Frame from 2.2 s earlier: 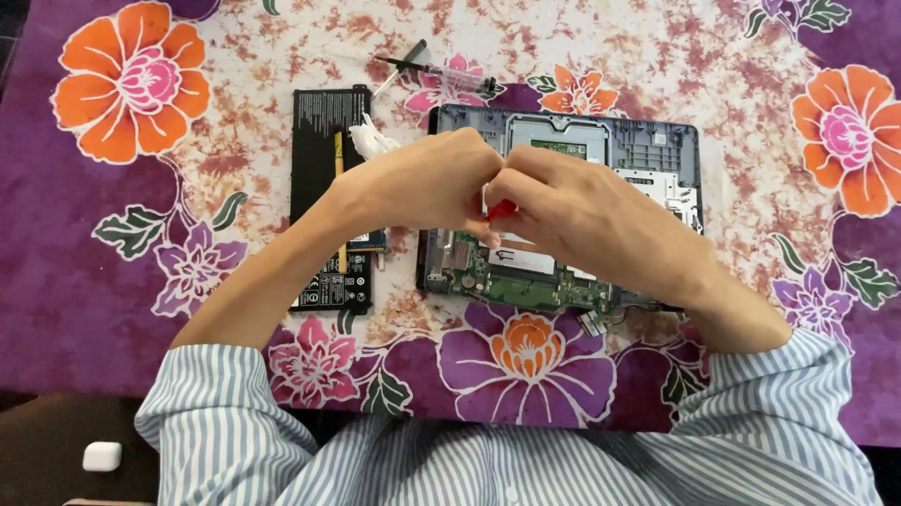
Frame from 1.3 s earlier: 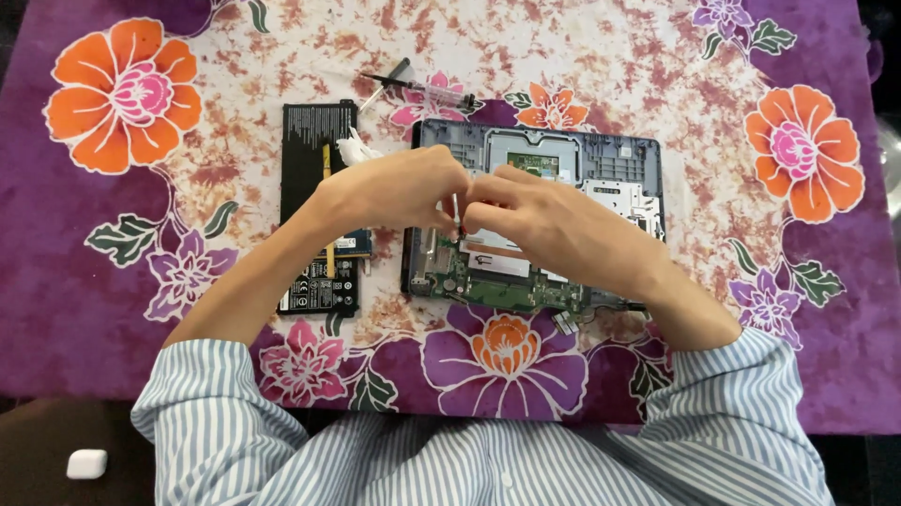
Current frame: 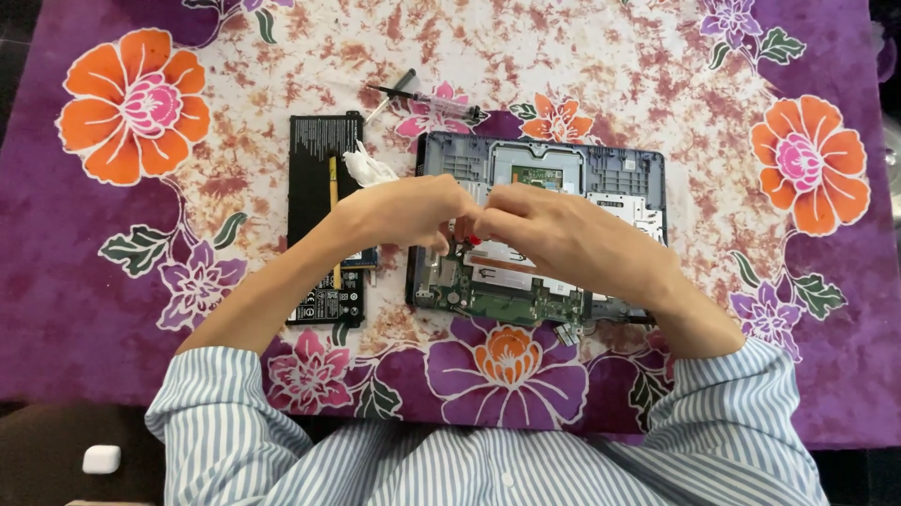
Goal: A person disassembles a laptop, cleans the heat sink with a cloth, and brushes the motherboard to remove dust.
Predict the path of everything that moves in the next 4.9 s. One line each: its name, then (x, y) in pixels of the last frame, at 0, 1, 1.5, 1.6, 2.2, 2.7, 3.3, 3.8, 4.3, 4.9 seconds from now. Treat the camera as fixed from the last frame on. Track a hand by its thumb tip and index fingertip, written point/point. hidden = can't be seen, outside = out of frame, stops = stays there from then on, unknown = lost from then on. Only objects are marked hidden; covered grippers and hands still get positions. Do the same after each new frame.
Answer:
red screwdriver: (473, 238) (576, 168) (572, 175) (572, 174) (525, 230) (510, 242) (502, 260) (501, 258) (495, 267) (512, 273)
left hand: (448, 258)/(464, 242) (499, 178)/(504, 171) (516, 200)/(528, 184) (517, 204)/(528, 184) (500, 260)/(510, 250) (495, 267)/(502, 262) (492, 284)/(496, 275) (469, 326)/(481, 254) (465, 319)/(488, 243) (463, 318)/(495, 248)
right hand: (493, 236)/(492, 240) (574, 171)/(584, 158) (568, 172)/(580, 162) (567, 176)/(579, 166) (516, 238)/(536, 237) (501, 250)/(519, 250) (519, 263)/(507, 251) (503, 266)/(516, 260) (533, 261)/(494, 266) (526, 280)/(506, 269)

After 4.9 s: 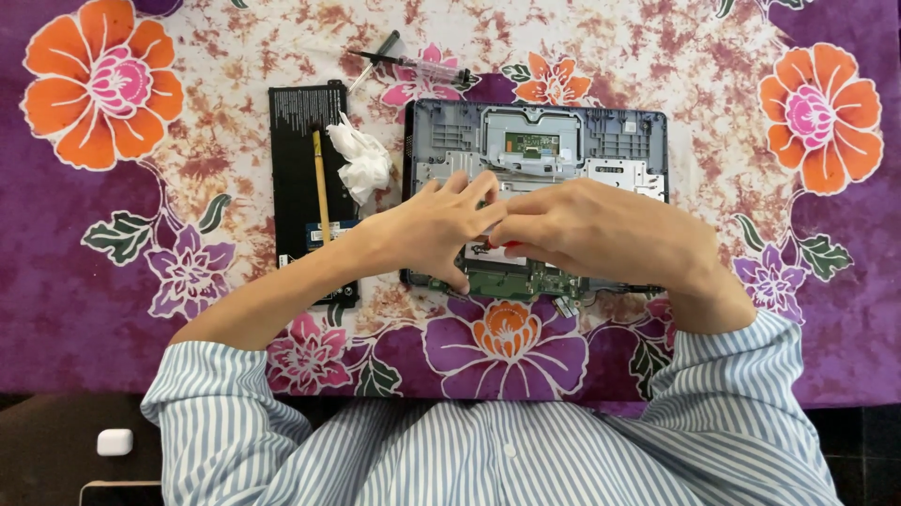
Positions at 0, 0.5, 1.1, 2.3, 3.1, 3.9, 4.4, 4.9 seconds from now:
red screwdriver: (507, 245) (500, 235) (500, 235) hidden hidden (491, 237) (502, 219) hidden
left hand: (460, 292)/(490, 220) (464, 293)/(480, 235) (465, 292)/(489, 230) (502, 258)/(510, 242) (504, 266)/(506, 240) (494, 266)/(514, 242) (492, 244)/(515, 245) (497, 259)/(485, 236)
right hand: (521, 252)/(500, 241) (500, 244)/(513, 237) (501, 243)/(510, 236) (520, 244)/(507, 236) (495, 252)/(510, 233) (500, 245)/(505, 241) (507, 242)/(482, 234) (494, 254)/(511, 243)

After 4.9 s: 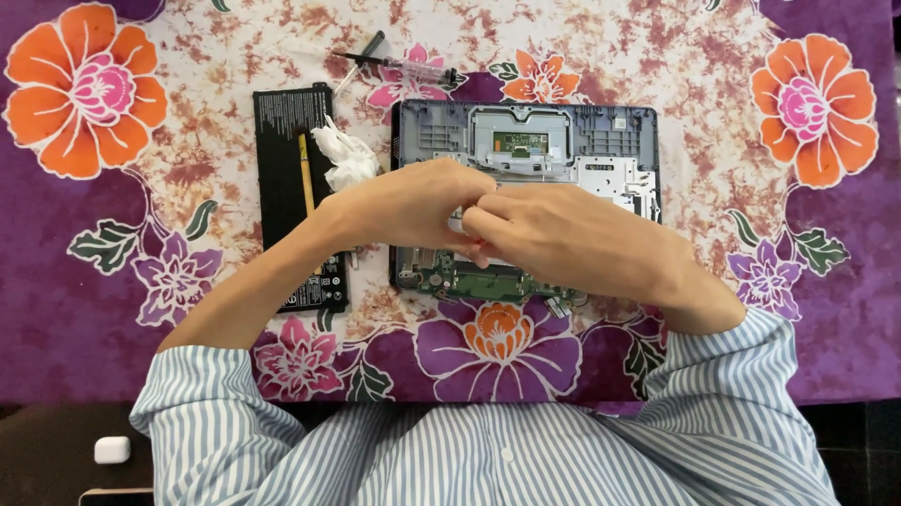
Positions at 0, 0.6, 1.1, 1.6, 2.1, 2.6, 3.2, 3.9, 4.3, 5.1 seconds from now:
red screwdriver: hidden hidden (480, 246) hidden hidden hidden (485, 253) (485, 236) (484, 226) hidden
left hand: (486, 261)/(473, 238) (485, 259)/(495, 246) (485, 265)/(484, 250) (479, 251)/(471, 249) (480, 268)/(485, 243) (486, 266)/(489, 256) (482, 261)/(490, 249) (486, 255)/(520, 252) (485, 248)/(505, 234) (482, 283)/(511, 226)
right hand: (483, 256)/(499, 245) (497, 250)/(477, 242) (498, 250)/(493, 247) (484, 253)/(467, 245) (508, 238)/(483, 242) (488, 263)/(479, 251) (498, 250)/(498, 250) (502, 254)/(471, 241) (495, 250)/(461, 242) (501, 247)/(486, 249)

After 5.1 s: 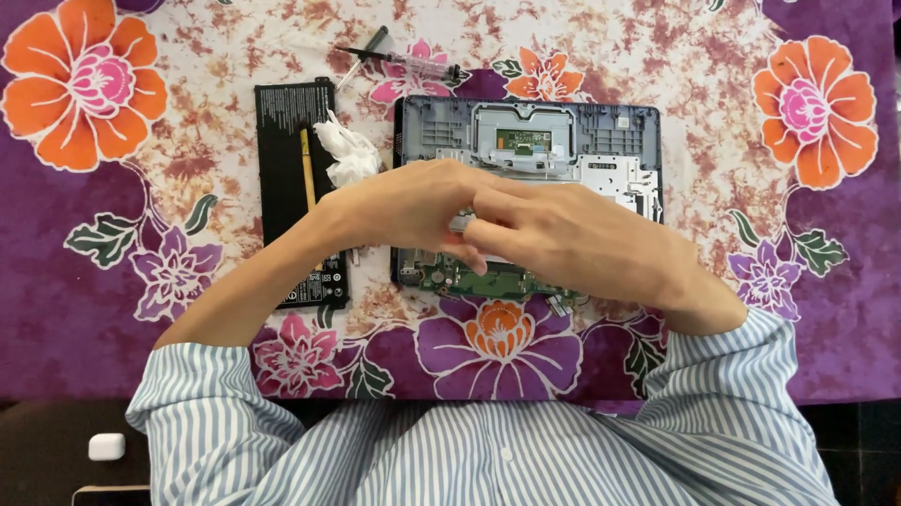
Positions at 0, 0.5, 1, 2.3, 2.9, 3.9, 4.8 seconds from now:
left hand: (484, 281)/(514, 224) (485, 253)/(506, 250) (486, 264)/(528, 243) (483, 259)/(482, 242) (485, 254)/(486, 253) (486, 252)/(477, 247) (486, 235)/(520, 170)
right hand: (504, 244)/(489, 247) (494, 254)/(473, 241) (507, 238)/(478, 241) (481, 261)/(481, 244) (486, 258)/(479, 245) (504, 251)/(471, 245) (540, 192)/(554, 165)

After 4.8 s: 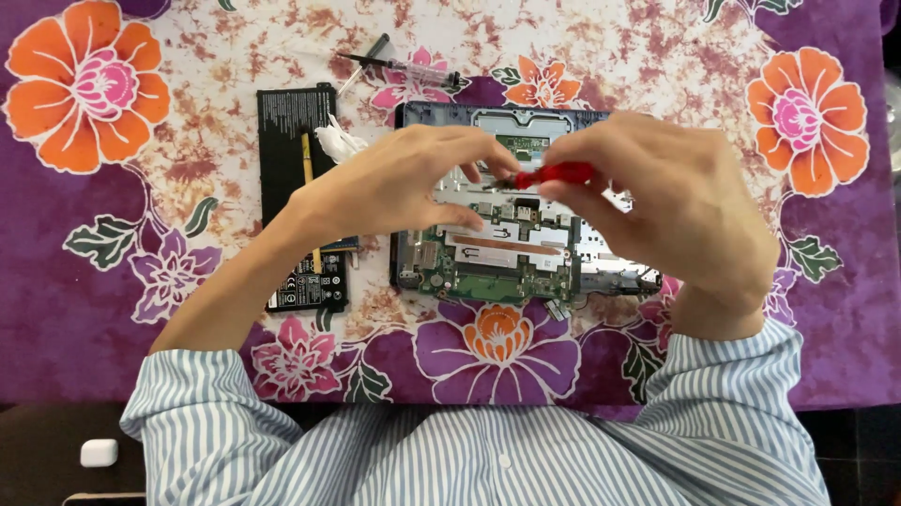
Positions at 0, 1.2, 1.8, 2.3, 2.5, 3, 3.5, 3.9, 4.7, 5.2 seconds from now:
red screwdriver: (556, 174) (589, 141) (577, 145) (573, 150) (570, 150) (529, 162) (406, 241) (361, 252) hidden hidden
silver heat sink with copper pipe: (507, 246) (507, 246) (507, 246) (507, 246) (507, 246) (507, 246) (507, 246) (507, 246) (464, 240) (499, 231)
left hand: (483, 236)/(517, 171) (486, 178)/(482, 176) (503, 180)/(502, 167) (505, 186)/(501, 171) (501, 181)/(493, 167) (452, 228)/(460, 201) (395, 192)/(389, 181) (394, 201)/(401, 194) (463, 245)/(471, 220) (451, 254)/(455, 217)
right hand: (538, 192)/(551, 165) (558, 136)/(599, 139) (550, 141)/(585, 140) (543, 150)/(579, 144) (541, 149)/(576, 147) (506, 169)/(530, 160) (407, 274)/(413, 278) (356, 291)/(378, 294) (511, 265)/(509, 220) (533, 263)/(544, 227)

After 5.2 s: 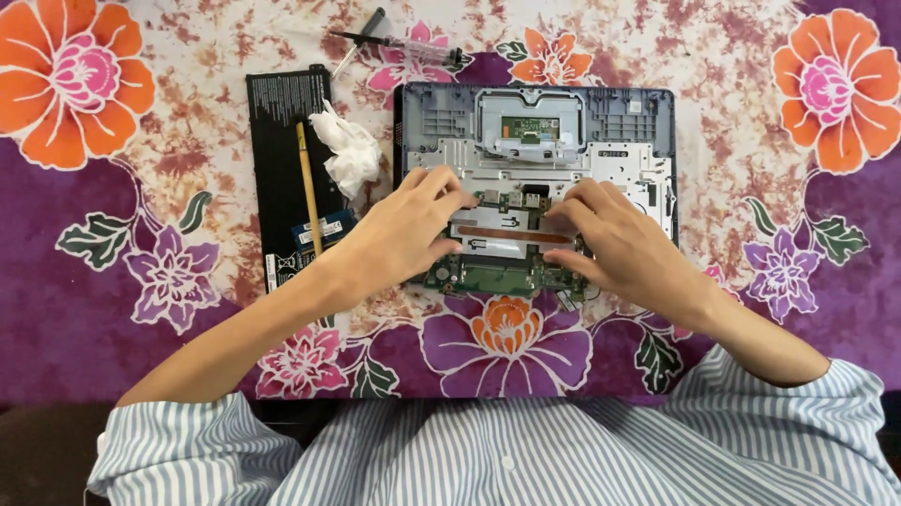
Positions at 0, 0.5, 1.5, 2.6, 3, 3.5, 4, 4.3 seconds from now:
silver heat sink with copper pipe: (512, 235) (508, 235) (496, 226) (522, 192) (529, 189) (547, 189) (529, 202) (526, 197)
crumpled white cloth: (349, 149) (349, 149) (358, 159) (499, 155) (493, 160) (463, 217) (506, 195) (511, 195)
left hand: (458, 248)/(461, 209) (471, 242)/(475, 206) (470, 223)/(475, 184) (499, 214)/(505, 179) (496, 212)/(502, 176) (492, 227)/(493, 194) (493, 225)/(499, 191) (488, 223)/(493, 185)
right hand: (544, 256)/(555, 218) (558, 242)/(551, 226) (388, 156)/(357, 138) (526, 183)/(507, 179) (516, 193)/(503, 187) (486, 223)/(467, 222) (546, 188)/(500, 172) (543, 206)/(521, 198)

